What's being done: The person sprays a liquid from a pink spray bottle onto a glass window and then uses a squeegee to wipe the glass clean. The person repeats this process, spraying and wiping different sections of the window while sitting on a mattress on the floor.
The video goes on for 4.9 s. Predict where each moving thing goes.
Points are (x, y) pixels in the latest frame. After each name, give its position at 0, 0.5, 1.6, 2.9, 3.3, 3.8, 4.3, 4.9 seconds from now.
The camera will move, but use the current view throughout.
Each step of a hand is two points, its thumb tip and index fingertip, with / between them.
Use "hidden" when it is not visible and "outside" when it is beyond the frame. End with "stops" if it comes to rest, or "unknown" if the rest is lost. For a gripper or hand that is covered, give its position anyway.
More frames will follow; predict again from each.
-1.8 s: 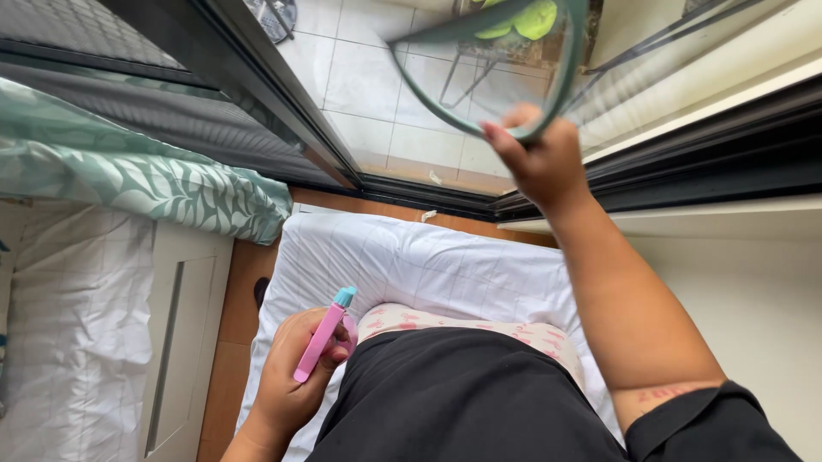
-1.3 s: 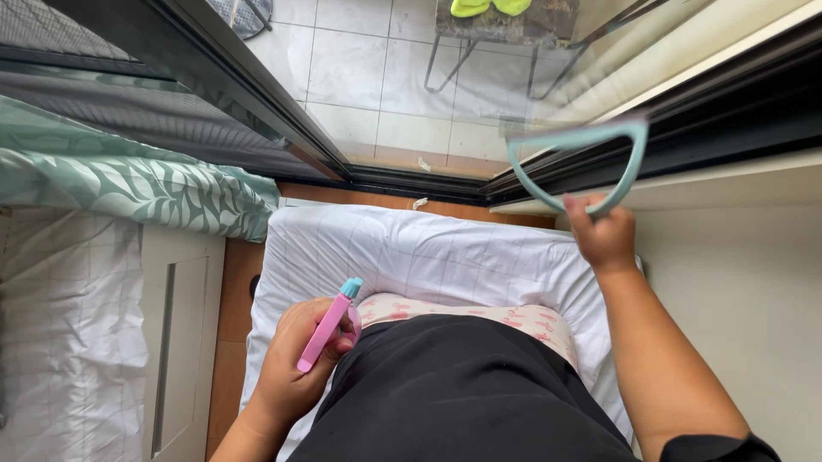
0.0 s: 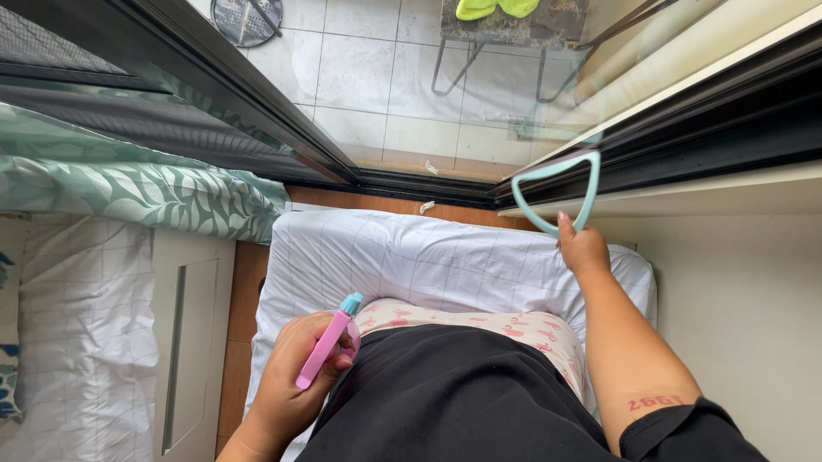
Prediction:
mint green squeegee: (563, 216) (650, 182) (577, 215) (553, 223) (576, 212) (572, 217) (693, 214) (704, 221)
pink spray bottle: (335, 340) (354, 326) (367, 318) (343, 345) (356, 339) (354, 332) (356, 320) (360, 323)
left hand: (352, 357)/(346, 332) (373, 342)/(367, 325) (380, 339)/(378, 318) (357, 362)/(352, 338) (373, 355)/(368, 333) (370, 349)/(367, 329) (371, 337)/(368, 319) (377, 340)/(372, 317)
right hand: (563, 215)/(561, 243) (635, 183)/(613, 208) (562, 219)/(557, 244) (538, 215)/(541, 218) (557, 220)/(555, 217) (558, 222)/(557, 220) (672, 231)/(662, 223) (679, 228)/(674, 217)

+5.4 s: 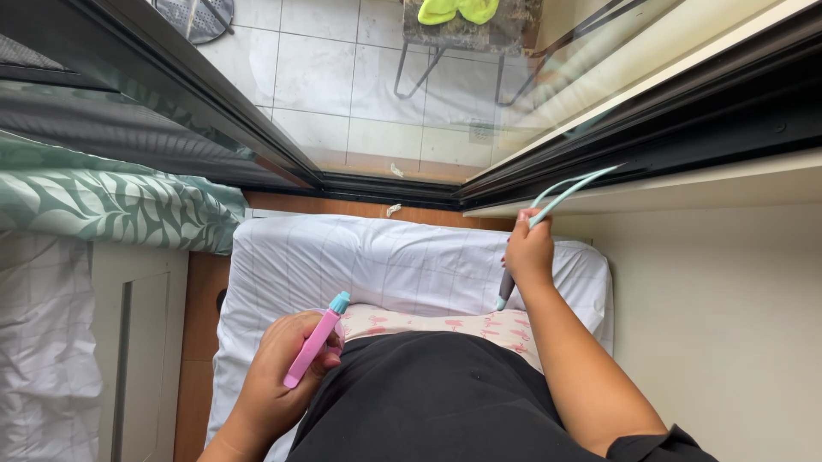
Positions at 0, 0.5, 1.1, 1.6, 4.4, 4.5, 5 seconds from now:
mint green squeegee: (539, 216) (590, 212) (508, 238) (466, 242) hidden (572, 239) (469, 236)
pink spray bottle: (320, 340) (322, 332) (325, 337) (340, 344) (345, 337) (343, 340) (325, 376)
left hand: (339, 354)/(334, 333) (338, 347)/(334, 328) (342, 353)/(338, 341) (356, 360)/(352, 341) (359, 355)/(355, 331) (357, 360)/(356, 333) (339, 396)/(330, 377)
right hand: (520, 213)/(523, 215) (560, 229)/(570, 214) (499, 244)/(499, 248) (478, 277)/(475, 249) unknown

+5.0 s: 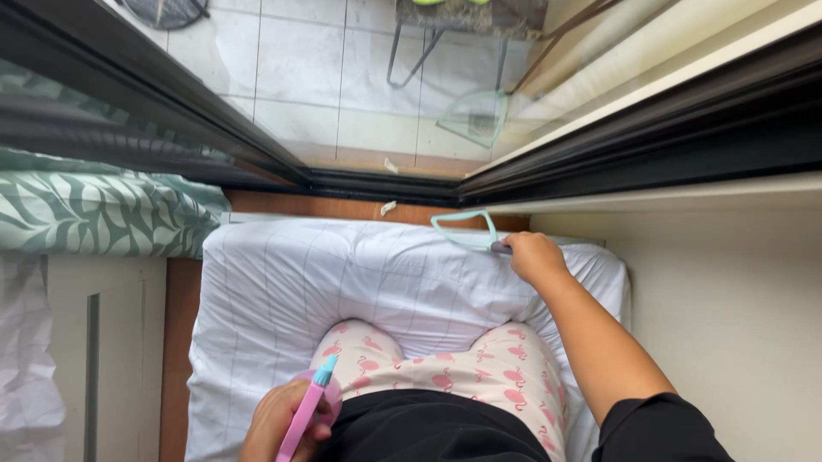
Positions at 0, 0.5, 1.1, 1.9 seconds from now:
mint green squeegee: (478, 237) (473, 220) (461, 220) (504, 203)
pink spray bottle: (316, 406) (304, 287) (325, 285) (332, 278)
left hand: (332, 428)/(322, 406) (307, 301)/(301, 290) (339, 300)/(327, 263) (337, 294)/(330, 259)
right hand: (518, 253)/(504, 245) (506, 248)/(497, 233) (485, 231)/(477, 223) (550, 229)/(548, 208)

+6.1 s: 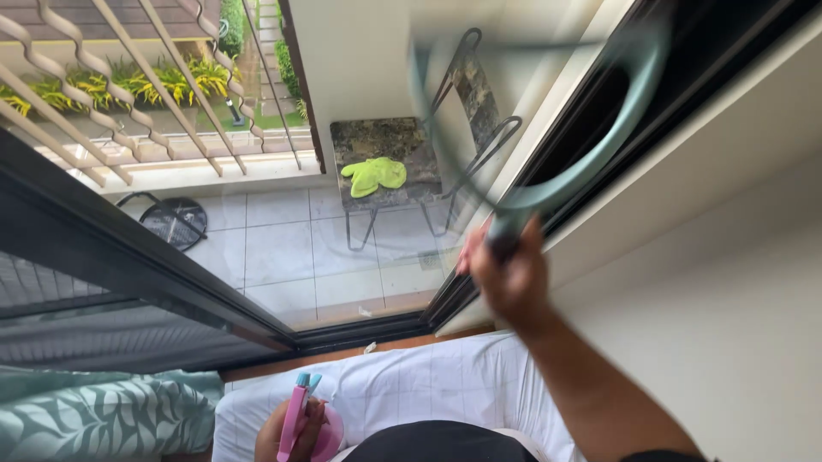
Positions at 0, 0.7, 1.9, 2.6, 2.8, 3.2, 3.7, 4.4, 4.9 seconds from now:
mint green squeegee: (533, 160) (433, 276) (370, 273) (392, 263) (415, 307) (232, 239) (391, 294) (245, 184) (388, 312)
pink spray bottle: (311, 426) (293, 446) (281, 455) outside outside outside outside outside outside
left hand: (321, 417)/(316, 409) (302, 435)/(297, 426) (293, 444)/(286, 437) (285, 454)/(278, 445) (289, 451)/(284, 443) (292, 459)/(286, 451) (287, 454)/(282, 448) outside/(281, 461) (296, 461)/(289, 455)
right hand: (481, 242)/(487, 233) (419, 328)/(430, 325) (368, 326)/(384, 317) (386, 307)/(399, 309) (412, 341)/(423, 342) (278, 300)/(282, 284) (401, 328)/(409, 324) (250, 247)/(250, 237) (388, 353)/(393, 345)

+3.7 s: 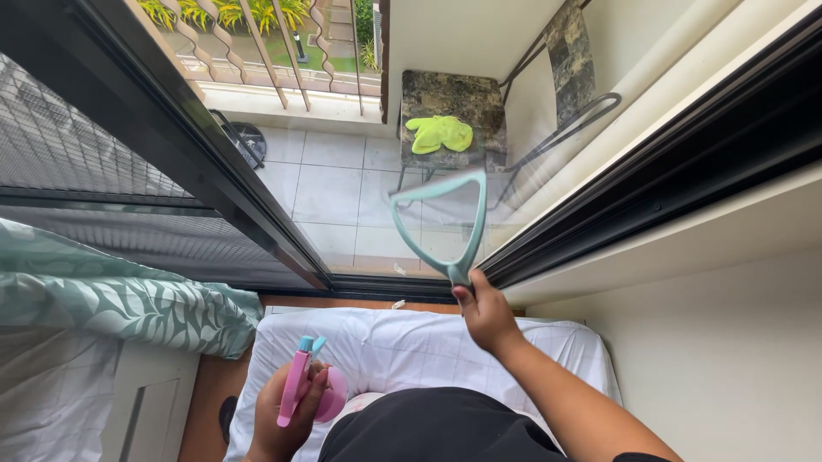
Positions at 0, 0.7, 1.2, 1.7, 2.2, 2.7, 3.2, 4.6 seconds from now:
mint green squeegee: (450, 250) (356, 88) (441, 268) (426, 246) (411, 222) (457, 240) (594, 97) (496, 306)
pink spray bottle: (313, 388) (308, 400) (321, 396) (295, 412) (295, 406) (319, 396) (317, 402) (342, 388)
left hand: (324, 377)/(319, 371) (319, 387)/(316, 382) (332, 386)/(326, 379) (303, 401)/(300, 397) (305, 394)/(300, 390) (332, 384)/(326, 378) (326, 388)/(321, 384) (356, 380)/(353, 371)
right hand: (453, 286)/(461, 284) (351, 158)/(348, 150) (434, 307)/(440, 301) unknown

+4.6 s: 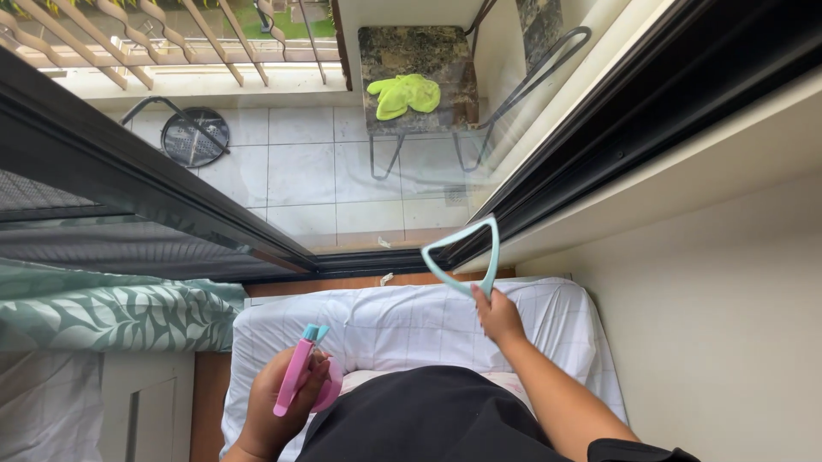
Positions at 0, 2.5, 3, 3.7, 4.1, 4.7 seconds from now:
mint green squeegee: (473, 272) outside (463, 41) outside (312, 194) outside
pink spray bottle: (311, 377) hidden hidden (284, 390) (292, 388) (280, 394)
right hand: (472, 286)/(477, 307) (773, 10)/(587, 110) (419, 104)/(410, 129) outside (308, 224)/(327, 218) (71, 2)/outside

